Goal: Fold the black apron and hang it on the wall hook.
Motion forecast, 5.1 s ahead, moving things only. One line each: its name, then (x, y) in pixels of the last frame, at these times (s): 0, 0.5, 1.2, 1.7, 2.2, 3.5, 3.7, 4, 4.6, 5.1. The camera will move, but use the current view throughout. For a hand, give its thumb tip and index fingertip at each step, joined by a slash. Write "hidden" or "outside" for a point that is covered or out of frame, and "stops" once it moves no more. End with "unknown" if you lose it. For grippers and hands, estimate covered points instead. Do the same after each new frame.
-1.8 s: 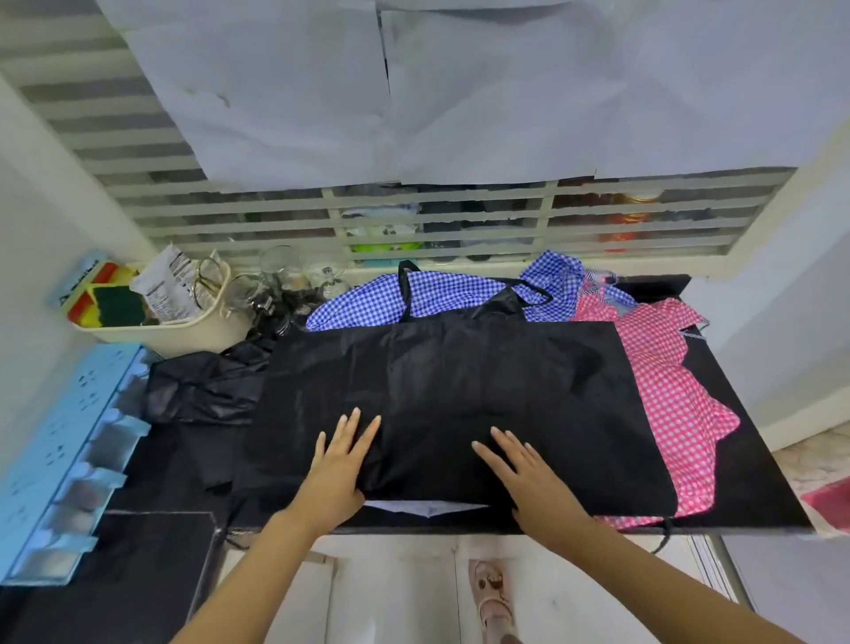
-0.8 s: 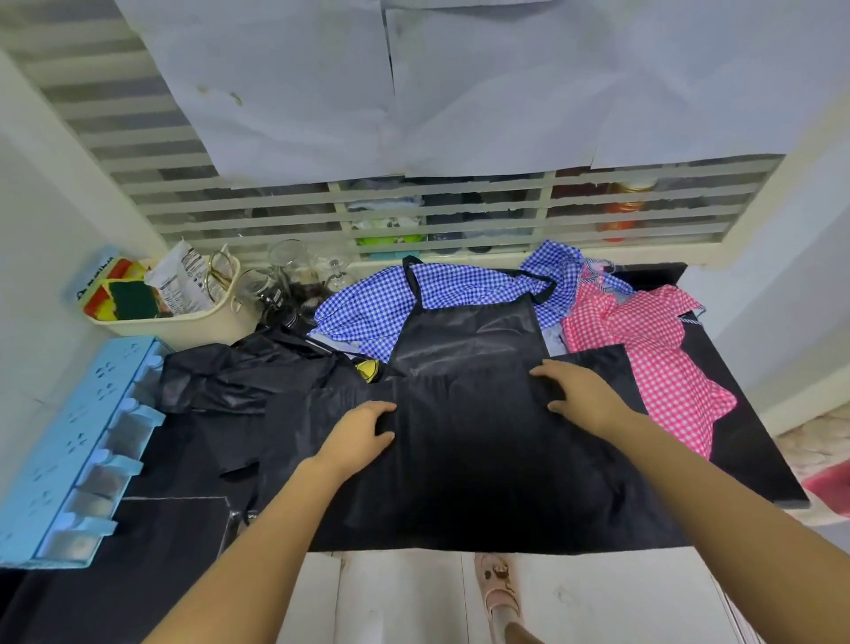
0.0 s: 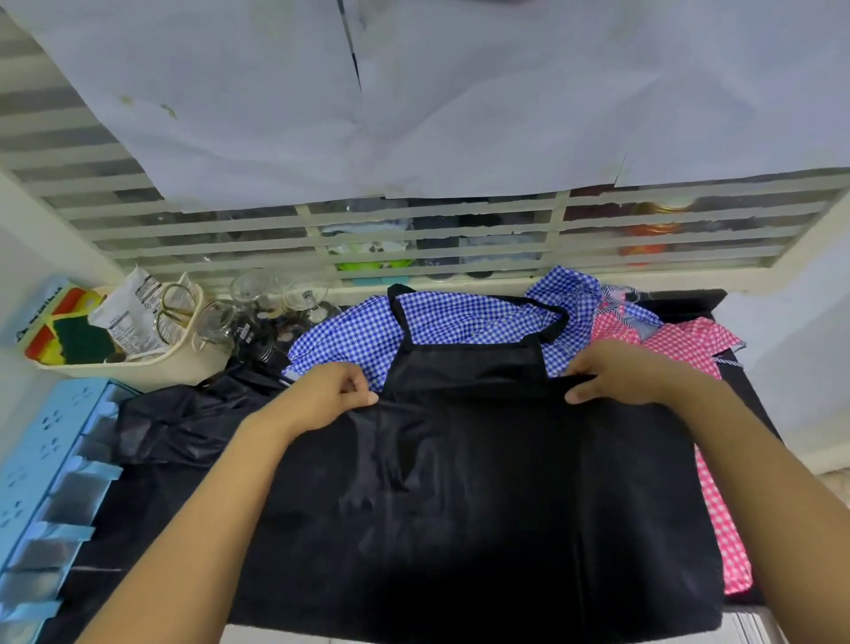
black apron with yellow COOKING print: (471, 491) (491, 450) (475, 456) (472, 470) (473, 476) (465, 619) (448, 592) (451, 529) (482, 482) (482, 491)
left hand: (376, 400)/(363, 405) (386, 332)/(384, 332) (490, 466)/(464, 421) (450, 611)/(459, 520) (432, 599)/(435, 530) (187, 620)/(204, 610) (153, 552)/(167, 544) (199, 463)/(203, 473) (299, 390)/(294, 403) (317, 374)/(311, 393)
right hand: (564, 395)/(564, 394) (571, 346)/(577, 350) (557, 400)/(556, 382) (582, 622)/(553, 546) (625, 589)/(579, 528) outside (777, 625)/(744, 602) (716, 499)/(711, 491) (668, 455)/(666, 454) (478, 429)/(485, 423)

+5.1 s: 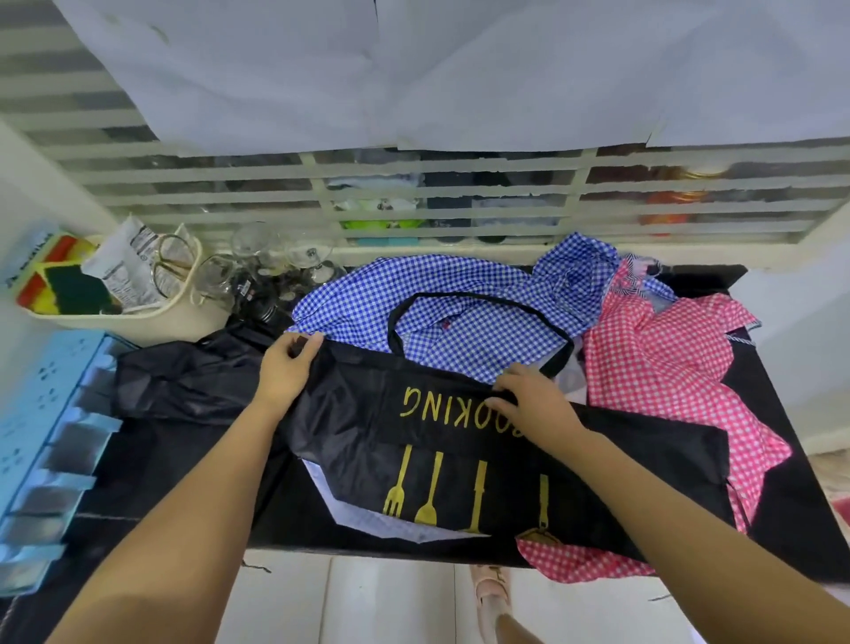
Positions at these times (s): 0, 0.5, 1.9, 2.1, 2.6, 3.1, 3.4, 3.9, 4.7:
black apron with yellow COOKING print: (485, 458) (491, 447) (485, 470) (481, 464) (481, 466) (482, 479) stops
left hand: (321, 336)/(313, 355) (302, 404)/(311, 406) (427, 472)/(413, 423) (436, 478)/(415, 421) (451, 480)/(416, 426) (450, 465)/(430, 432) (425, 477)/(429, 453) (274, 519)/(245, 526) (378, 453)/(387, 458)
right hand: (484, 398)/(491, 392) (504, 385)/(509, 387) (587, 493)/(599, 458) (692, 533)/(731, 518) (756, 591)/(781, 608) (681, 454)/(664, 439) (566, 483)/(576, 492) (499, 500)/(498, 493) (527, 481)/(525, 468)

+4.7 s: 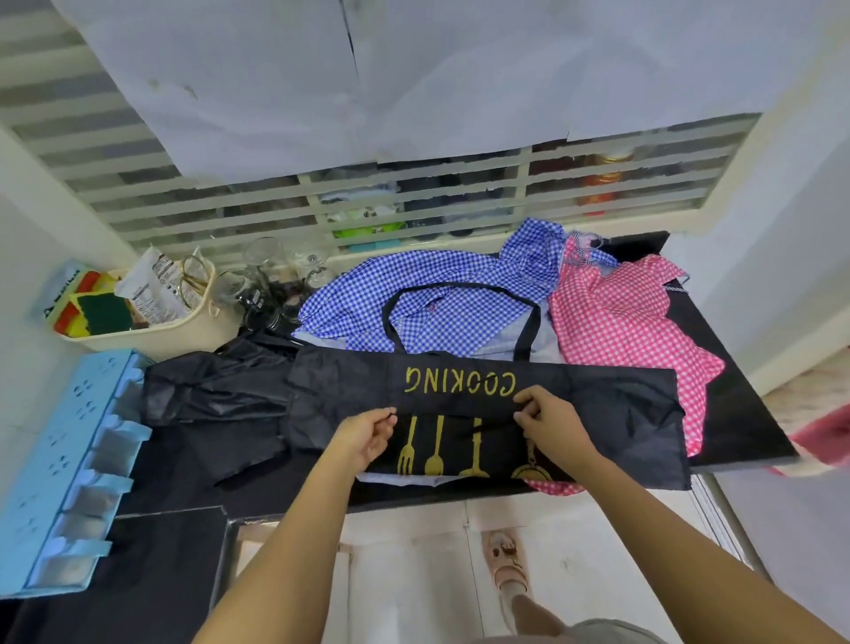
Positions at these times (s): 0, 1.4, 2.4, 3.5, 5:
black apron with yellow COOKING print: (478, 417) (477, 418) (426, 417) (429, 418) (432, 397)
left hand: (390, 412)/(398, 415) (512, 453)/(499, 416) (300, 400)/(352, 415) (420, 464)/(394, 400) (406, 401)/(399, 407)
right hand: (518, 413)/(515, 403) (629, 417)/(636, 430) (348, 472)/(350, 418) (478, 401)/(479, 402) (471, 368)/(471, 386)

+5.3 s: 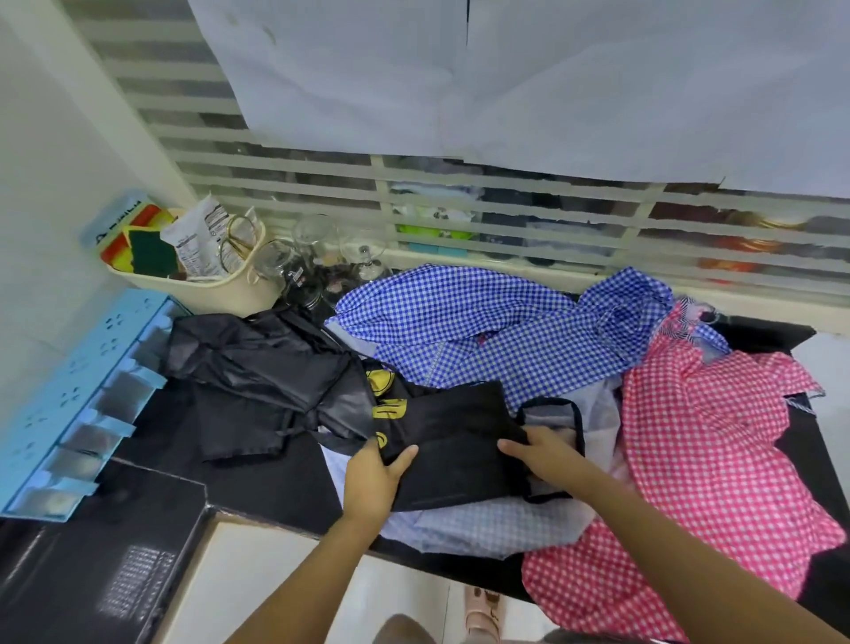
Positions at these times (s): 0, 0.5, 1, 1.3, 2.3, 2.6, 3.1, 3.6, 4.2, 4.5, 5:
black apron with yellow COOKING print: (449, 445) (452, 442) (443, 433) (443, 424) (457, 435) (457, 432) (472, 374) (521, 365) (535, 258) (517, 252) (511, 267)
left hand: (415, 446)/(391, 452) (443, 509)/(451, 435) (419, 460)/(441, 450) (408, 414)/(404, 406) (448, 452)/(443, 412) (449, 451)/(446, 420) (485, 391)/(489, 385) (518, 336)/(531, 356) (508, 290)/(527, 288) (504, 237)/(501, 252) (519, 253)/(533, 242)
right hand: (495, 440)/(495, 453) (515, 470)/(502, 410) (489, 461)/(480, 459) (484, 412)/(496, 410) (637, 425)/(633, 422) (620, 440)/(633, 388) (466, 405)/(521, 344) (510, 386)/(526, 331) (512, 365)/(526, 247) (548, 260)/(530, 209) (507, 240)/(512, 234)

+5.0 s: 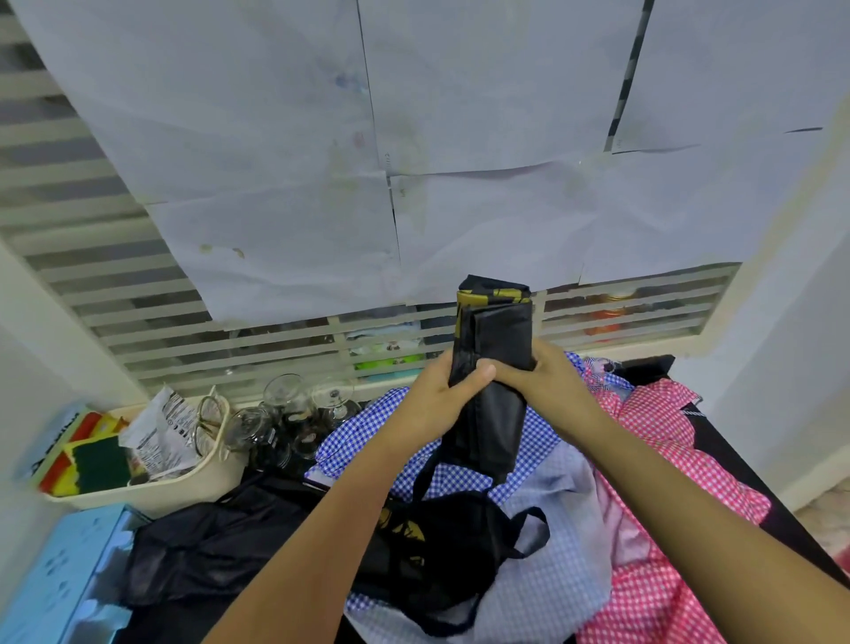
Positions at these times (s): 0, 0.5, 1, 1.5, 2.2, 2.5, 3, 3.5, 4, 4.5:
black apron with yellow COOKING print: (489, 378) (520, 383) (525, 414) (536, 443) (498, 400) (491, 391) (494, 363) (478, 298) (494, 359) (467, 360)
left hand: (492, 367)/(497, 358) (522, 366)/(504, 346) (509, 368)/(527, 361) (532, 408)/(547, 400) (479, 373)/(498, 355) (476, 388)/(501, 367) (485, 341)/(509, 350) (477, 298)/(475, 275) (492, 360)/(502, 335) (467, 338)/(469, 340)
right hand: (481, 361)/(480, 355) (530, 319)/(544, 376) (547, 388)/(532, 356) (585, 407)/(528, 413) (512, 395)/(498, 357) (519, 371)/(490, 362) (516, 311)/(493, 324) (482, 337)/(477, 321) (486, 360)/(486, 355) (503, 313)/(497, 323)

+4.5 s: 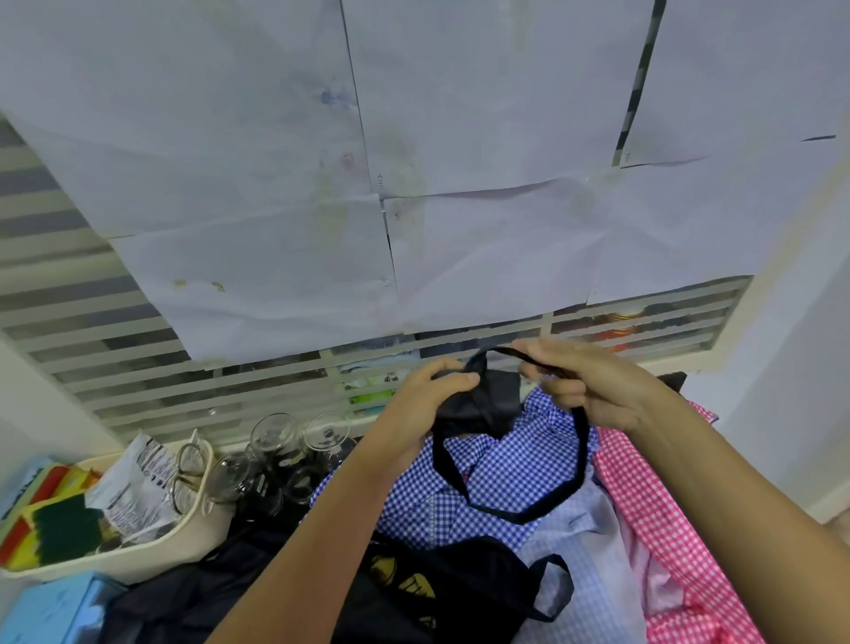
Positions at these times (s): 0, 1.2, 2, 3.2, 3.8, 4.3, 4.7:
black apron with yellow COOKING print: (478, 402) (495, 473) (495, 421) (437, 408) (433, 350) (406, 345) (383, 333)
left hand: (476, 376)/(478, 379) (490, 448)/(484, 449) (476, 416)/(515, 404) (417, 382)/(439, 378) (401, 341)/(435, 316) (391, 336)/(387, 318) (377, 330)/(364, 297)
right hand: (519, 351)/(510, 359) (498, 371)/(490, 306) (461, 467)/(525, 342) (523, 439)/(570, 466) (543, 337)/(500, 310) (452, 335)/(441, 309) (397, 321)/(390, 304)

